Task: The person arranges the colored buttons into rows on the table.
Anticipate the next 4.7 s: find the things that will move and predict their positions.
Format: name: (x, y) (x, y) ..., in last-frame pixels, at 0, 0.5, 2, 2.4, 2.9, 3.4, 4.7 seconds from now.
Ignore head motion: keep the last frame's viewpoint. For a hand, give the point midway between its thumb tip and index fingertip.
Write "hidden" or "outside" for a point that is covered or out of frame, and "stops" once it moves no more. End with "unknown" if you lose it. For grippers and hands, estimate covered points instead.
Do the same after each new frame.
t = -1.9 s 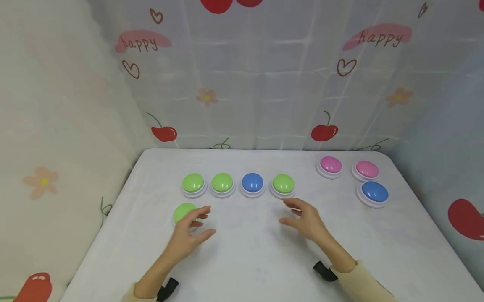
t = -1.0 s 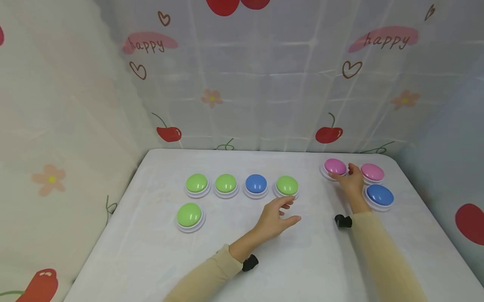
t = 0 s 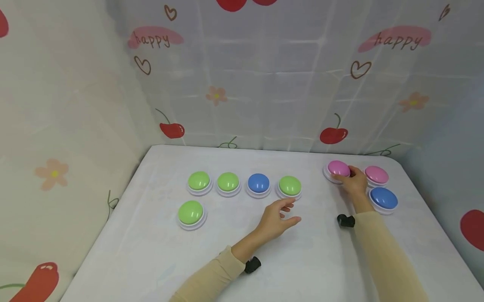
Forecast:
pink button with white base: (337, 171) (334, 186) (248, 218) (233, 212) (226, 212) stops
left hand: (300, 209) (299, 207) (246, 217) (229, 212) (222, 214) (220, 216) (253, 222)
right hand: (346, 170) (342, 185) (254, 218) (238, 211) (231, 212) (228, 214) (296, 207)

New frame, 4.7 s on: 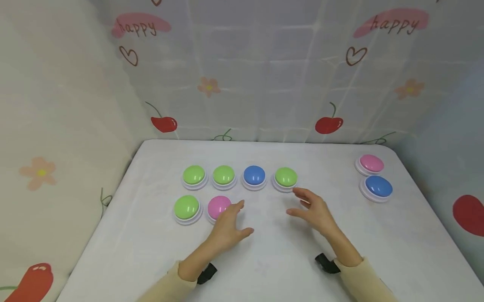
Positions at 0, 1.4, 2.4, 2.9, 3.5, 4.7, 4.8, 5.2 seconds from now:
blue button with white base: (377, 188) (377, 187) (347, 195) (310, 202) (275, 206) (254, 208) stops
left hand: (250, 216) (313, 215) (310, 208) (304, 201) (272, 206) (251, 209) stops
right hand: (292, 199) (386, 187) (355, 194) (318, 202) (282, 207) (260, 208) stops

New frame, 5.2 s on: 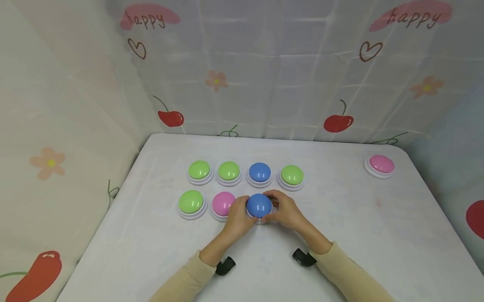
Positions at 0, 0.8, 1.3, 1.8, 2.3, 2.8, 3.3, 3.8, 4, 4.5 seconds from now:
pink button with white base: (380, 165) (380, 165) (380, 165) (383, 165) (382, 165) (377, 172) (352, 190) (324, 202) (315, 205) (303, 208)
left hand: (255, 209) (285, 213) (327, 225) unknown
right hand: (264, 207) (351, 176) (396, 166) (389, 166) (389, 165) (383, 171) (357, 189) (327, 202) (319, 204) (307, 208)

